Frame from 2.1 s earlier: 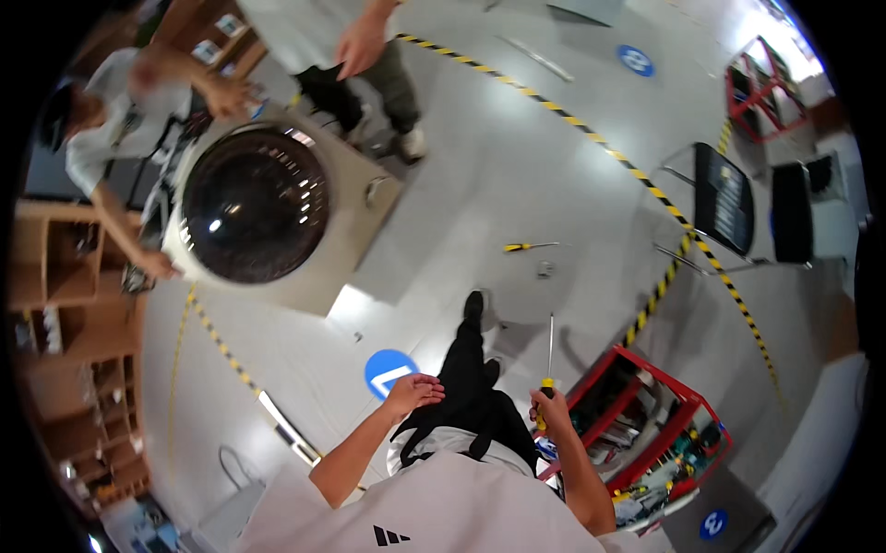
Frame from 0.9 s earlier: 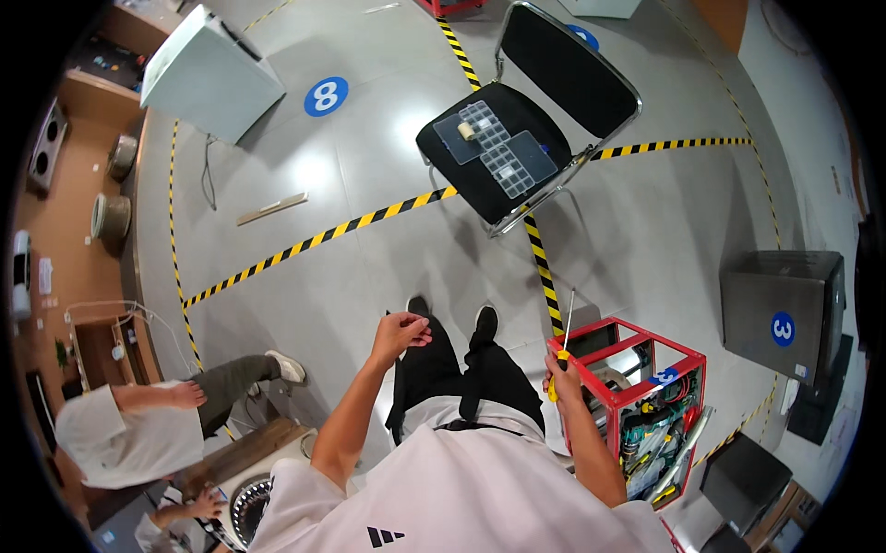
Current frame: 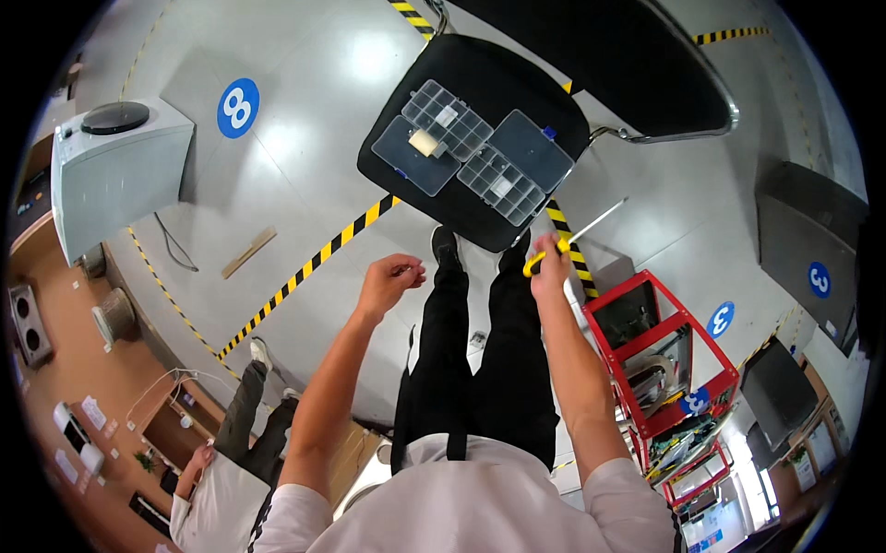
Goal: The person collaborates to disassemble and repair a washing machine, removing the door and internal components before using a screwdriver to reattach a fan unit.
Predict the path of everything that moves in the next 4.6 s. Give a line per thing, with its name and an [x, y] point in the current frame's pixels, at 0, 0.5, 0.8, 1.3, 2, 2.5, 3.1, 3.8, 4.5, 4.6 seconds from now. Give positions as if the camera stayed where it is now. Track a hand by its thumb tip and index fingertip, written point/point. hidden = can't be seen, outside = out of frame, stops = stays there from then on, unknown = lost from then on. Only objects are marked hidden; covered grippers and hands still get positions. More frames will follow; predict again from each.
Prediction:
yellow-handled long screwdriver: [569, 241] [558, 203] [558, 202] [575, 217] [573, 240] [560, 168] [544, 141] hidden hidden hidden
left hand: [415, 267]/[420, 265] [493, 210]/[493, 209] [503, 185]/[506, 185] [507, 183]/[507, 180] [477, 275]/[475, 273] [422, 369]/[426, 370] [490, 422]/[496, 417] [569, 417]/[573, 410] [537, 458]/[538, 450] [543, 449]/[544, 441]
right hand: [547, 236]/[549, 235] [536, 205]/[542, 204] [535, 204]/[542, 202] [550, 222]/[555, 219] [556, 257]/[561, 253] [555, 189]/[568, 181] [555, 159]/[558, 136] [457, 265]/[454, 253] outside outside

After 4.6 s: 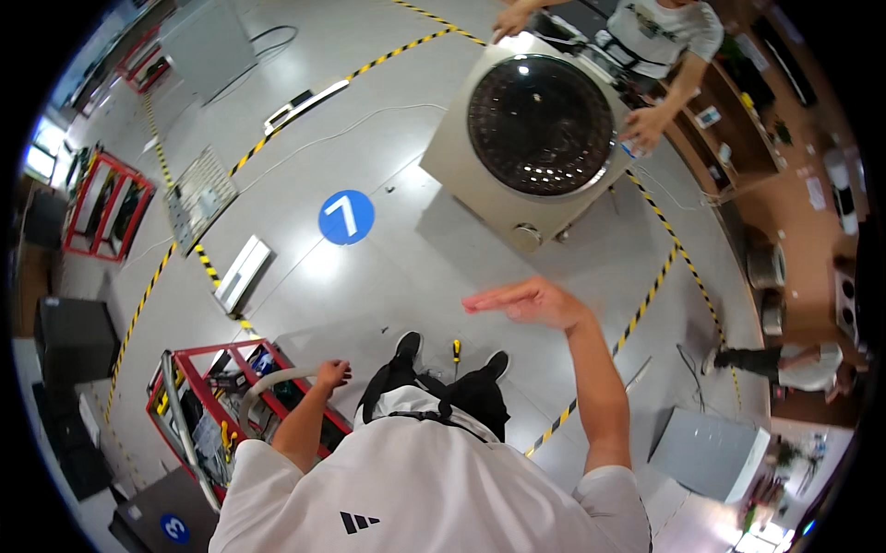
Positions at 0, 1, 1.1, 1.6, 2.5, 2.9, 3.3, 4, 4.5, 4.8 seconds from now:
beige washing machine body: [543, 118] [543, 118] [543, 118] [543, 118] [556, 118] [562, 113] [552, 121] [542, 125] [552, 141] [548, 144]
left hand: [346, 362]/[348, 366] [417, 327]/[417, 333] [411, 324]/[410, 332] [445, 77]/[437, 83] [511, 4]/[512, 19] [512, 5]/[510, 20] [498, 12]/[497, 21] [467, 17]/[464, 22] [438, 31]/[430, 31] [418, 45]/[405, 41]
right hand: [507, 317]/[480, 307] [576, 272]/[572, 275] [579, 262]/[574, 266] [686, 152]/[677, 159] [687, 141]/[677, 136] [684, 137]/[679, 142] [681, 147]/[678, 152] [675, 167]/[670, 167] [669, 185]/[666, 189] [659, 195]/[654, 197]

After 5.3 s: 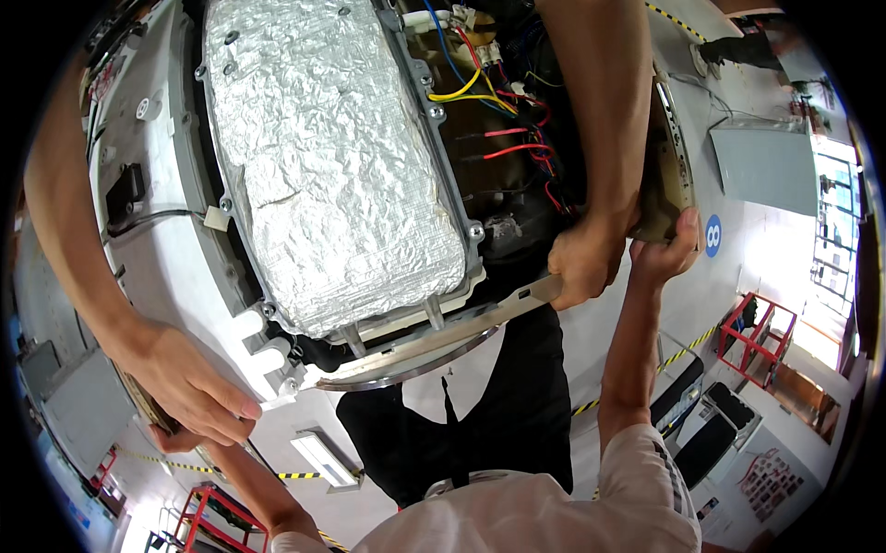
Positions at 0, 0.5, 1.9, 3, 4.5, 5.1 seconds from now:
washing machine front panel with round door: [415, 353] [415, 353] [388, 346] [399, 370] [418, 380] [406, 430]
beige washing machine body: [367, 194] [376, 208] [338, 152] stops
left hand: [159, 409]/[148, 422] [171, 421]/[164, 412] [255, 366]/[244, 362] [298, 408]/[279, 411] [376, 450]/[371, 439] [372, 499]/[370, 490]
right hand: [692, 209]/[667, 186] [684, 213]/[662, 187] [507, 255]/[494, 268] [524, 311]/[514, 314] [523, 352]/[519, 347] [508, 395]/[502, 384]

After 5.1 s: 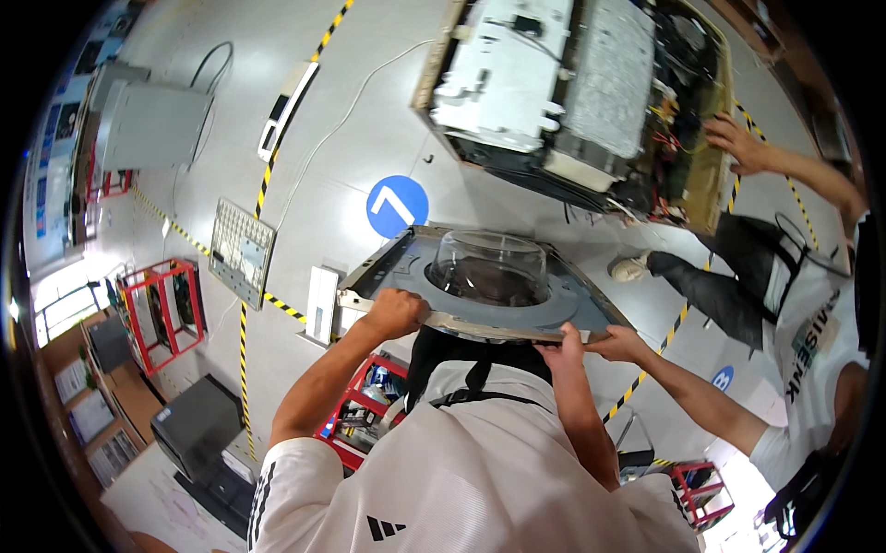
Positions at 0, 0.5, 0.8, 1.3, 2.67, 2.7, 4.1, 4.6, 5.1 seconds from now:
washing machine front panel with round door: [485, 288] [415, 290] [373, 292] [316, 265] [193, 159] [190, 158] [152, 136] [157, 133] [161, 134]
left hand: [413, 321]/[418, 313] [363, 346]/[363, 339] [338, 360]/[339, 353] [288, 336]/[288, 326] [153, 198]/[154, 193] [152, 196]/[153, 191] [131, 166]/[133, 163] [135, 160]/[137, 159] [139, 163]/[141, 161]
right hand: [559, 321]/[555, 316] [521, 297]/[518, 300] [461, 263]/[460, 266] [370, 203]/[378, 211] [206, 96]/[216, 104] [204, 96]/[214, 103] [157, 101]/[162, 105] [161, 99]/[167, 102] [166, 101]/[173, 104]

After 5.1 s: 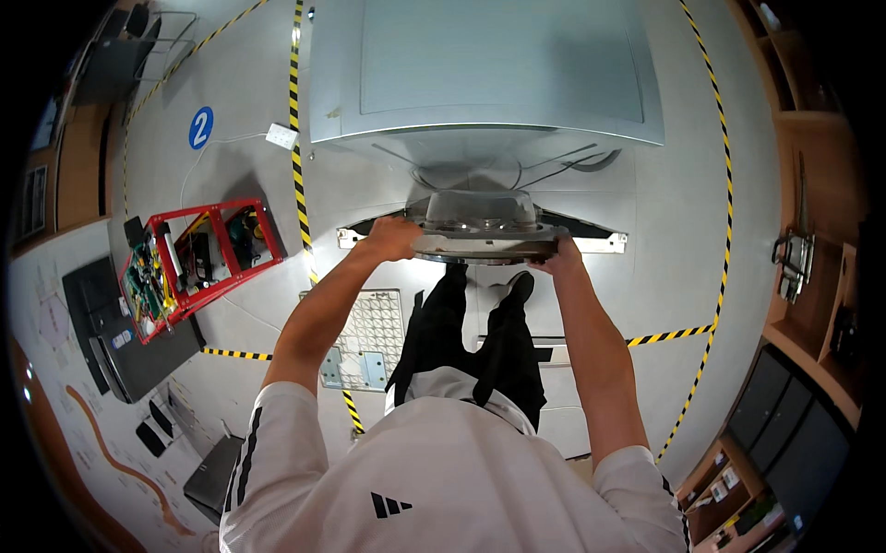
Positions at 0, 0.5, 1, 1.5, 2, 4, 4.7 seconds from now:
washing machine front panel with round door: [479, 235] [471, 211] [476, 192] [480, 197] [485, 181] stops
left hand: [408, 254]/[411, 241] [401, 225]/[403, 207] [398, 198]/[398, 179] [405, 210]/[411, 188] [426, 229]/[427, 226] [505, 460]/[506, 455] [523, 492]/[523, 487]
right hand: [553, 227]/[542, 232] [546, 186]/[541, 203] [568, 238]/[556, 246] [527, 392]/[510, 403] [440, 407]/[424, 407] [371, 453]/[370, 450] [407, 493]/[402, 492]

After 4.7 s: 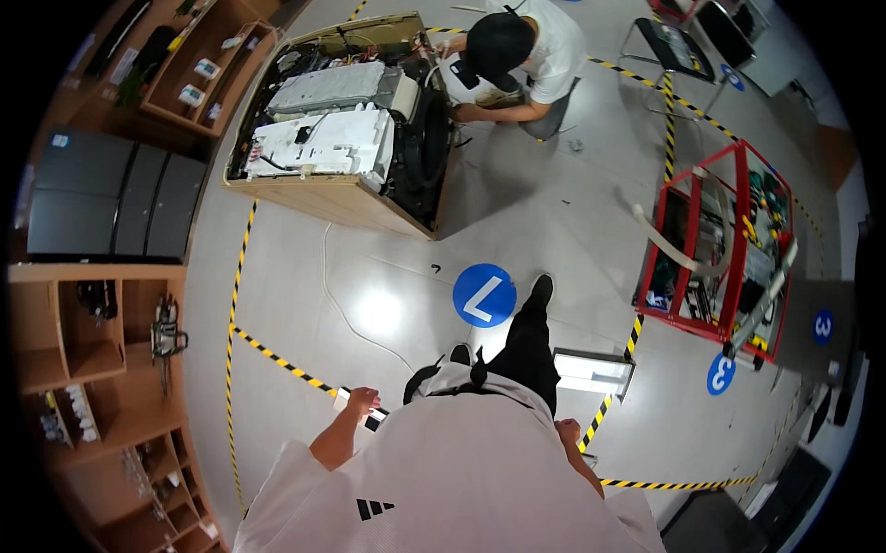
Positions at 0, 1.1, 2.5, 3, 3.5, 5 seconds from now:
left hand: [379, 393]/[380, 394] [379, 254]/[369, 254] [379, 186]/[340, 172] [373, 188]/[337, 172] [371, 190]/[334, 173] [380, 180]/[345, 165]
right hand: [553, 420]/[559, 423] [614, 290]/[616, 288] [606, 179]/[607, 185] [609, 227]/[608, 232] [603, 219]/[601, 224] [602, 186]/[602, 190]

